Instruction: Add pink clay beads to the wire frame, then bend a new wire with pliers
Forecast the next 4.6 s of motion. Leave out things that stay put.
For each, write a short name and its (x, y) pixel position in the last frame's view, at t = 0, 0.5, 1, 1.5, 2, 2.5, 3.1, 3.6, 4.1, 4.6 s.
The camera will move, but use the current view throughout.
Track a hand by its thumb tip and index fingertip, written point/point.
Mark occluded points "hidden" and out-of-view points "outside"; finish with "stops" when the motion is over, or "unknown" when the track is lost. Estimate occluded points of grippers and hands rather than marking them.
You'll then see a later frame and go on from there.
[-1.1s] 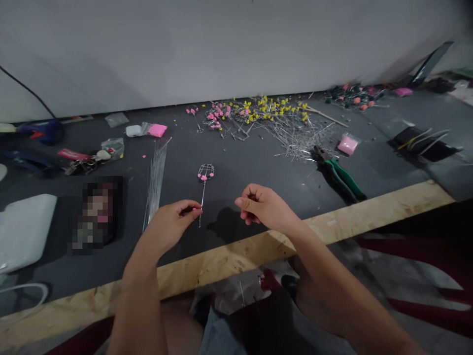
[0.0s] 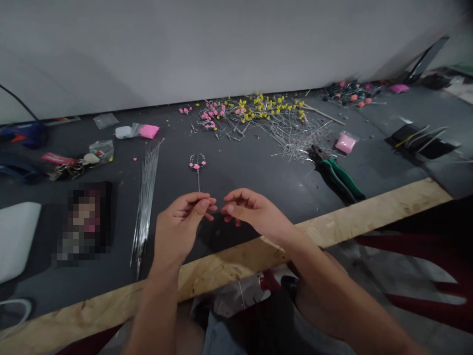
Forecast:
small pink clay piece: (203, 217) (219, 207) (214, 215) (211, 218) (211, 219) (213, 216) (213, 214) (212, 216) (213, 217) (190, 204)
left hand: (208, 200)/(207, 195) (220, 213)/(222, 204) (214, 220)/(218, 210) (208, 223)/(215, 216) (208, 223)/(214, 218) (210, 222)/(216, 215) (212, 222)/(216, 212) (209, 221)/(215, 216) (212, 222)/(218, 217) (189, 210)/(192, 203)
right hand: (227, 208)/(225, 202) (223, 207)/(225, 196) (217, 214)/(217, 202) (214, 218)/(213, 205) (214, 219)/(213, 202) (218, 215)/(213, 201) (217, 215)/(214, 200) (215, 216)/(212, 203) (214, 216)/(214, 203) (227, 197)/(222, 199)

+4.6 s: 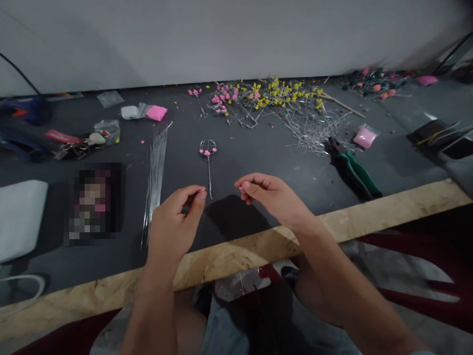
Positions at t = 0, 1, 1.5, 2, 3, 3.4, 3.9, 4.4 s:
wire frame with pink beads: (208, 162) (208, 162) (208, 162) (208, 162) (209, 152) (209, 147) stops
tiny pink clay ball: (241, 188) (246, 186) hidden hidden hidden (257, 178) (245, 158) (245, 158)
left hand: (202, 196)/(204, 190) (205, 192)/(206, 189) (204, 187)/(204, 189) (204, 188)/(205, 187) (213, 184)/(211, 189) (207, 185)/(209, 184) (212, 186)/(212, 184) (215, 179)/(216, 179)
right hand: (243, 184)/(236, 187) (248, 184)/(248, 183) (249, 181)/(245, 183) (248, 183)/(242, 181) (252, 183)/(251, 179) (255, 180)/(256, 178) (266, 167)/(263, 167) (263, 171)/(258, 172)

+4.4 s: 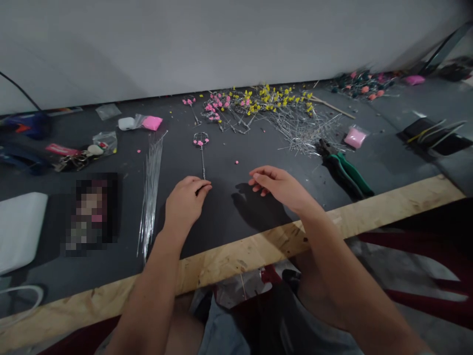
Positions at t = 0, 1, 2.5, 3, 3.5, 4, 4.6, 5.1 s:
left hand: (209, 186)/(211, 186) (200, 205)/(197, 192) (212, 212)/(202, 193) (217, 209)/(206, 190) (217, 218)/(209, 198) (216, 220)/(208, 200) (211, 218)/(202, 197) (207, 214)/(198, 194)
right hand: (254, 175)/(250, 177) (253, 181)/(247, 182) (243, 187)/(237, 186) (243, 190)/(237, 189) stops

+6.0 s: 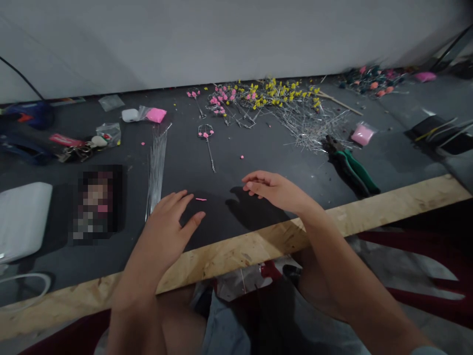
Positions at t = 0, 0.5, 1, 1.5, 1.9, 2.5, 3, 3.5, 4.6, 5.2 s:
left hand: (202, 212)/(193, 197) (203, 219)/(196, 199) (197, 207)/(197, 198) (201, 210)/(199, 198) (202, 210)/(203, 198) (204, 212)/(204, 199) (207, 215)/(204, 197) (209, 216)/(208, 201) (204, 215)/(201, 197) (208, 216)/(207, 200)

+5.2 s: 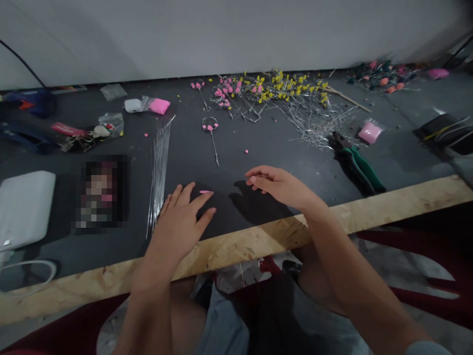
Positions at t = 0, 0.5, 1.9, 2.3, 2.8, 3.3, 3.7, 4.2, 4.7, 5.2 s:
small pink clay piece: (205, 192) (207, 192) (207, 192) (204, 192) (203, 192) (202, 192) (200, 191) (198, 195) (201, 195) (233, 201)
left hand: (211, 209)/(210, 193) (213, 212)/(214, 193) (210, 210)/(206, 189) (207, 207)/(203, 191) (201, 204)/(202, 194) (203, 193)/(197, 191) (203, 192)/(199, 192) (198, 195)/(195, 188) (201, 195)/(201, 196) (231, 205)/(234, 199)
right hand: (251, 180)/(245, 179) (251, 180)/(245, 179) (252, 179)/(246, 178) (252, 179)/(246, 178) (252, 179)/(246, 178) (252, 179)/(246, 179) (252, 179)/(246, 179) (253, 179)/(247, 179) (253, 180)/(245, 179) (235, 205)/(227, 207)

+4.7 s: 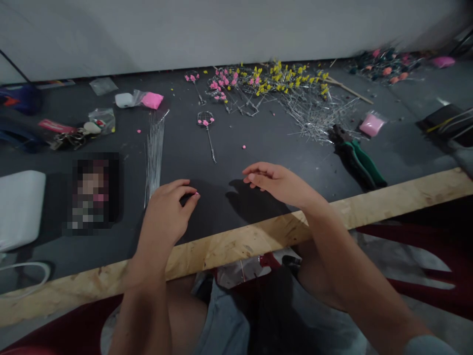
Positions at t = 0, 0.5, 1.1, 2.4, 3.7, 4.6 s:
wire frame with pink beads: (208, 131) (208, 131) (208, 131) (208, 131) (222, 190) (222, 191)
small pink clay piece: (197, 193) (229, 199) (235, 199) (195, 184) (206, 184) (207, 185)
left hand: (197, 193)/(197, 194) (227, 204)/(230, 197) (233, 206)/(238, 193) (197, 189)/(196, 179) (205, 188)/(205, 184) (206, 189)/(206, 183)
right hand: (251, 176)/(242, 175) (231, 204)/(223, 206) (237, 197)/(237, 204) (217, 172)/(215, 161) (253, 214)/(253, 213) (254, 216)/(254, 214)

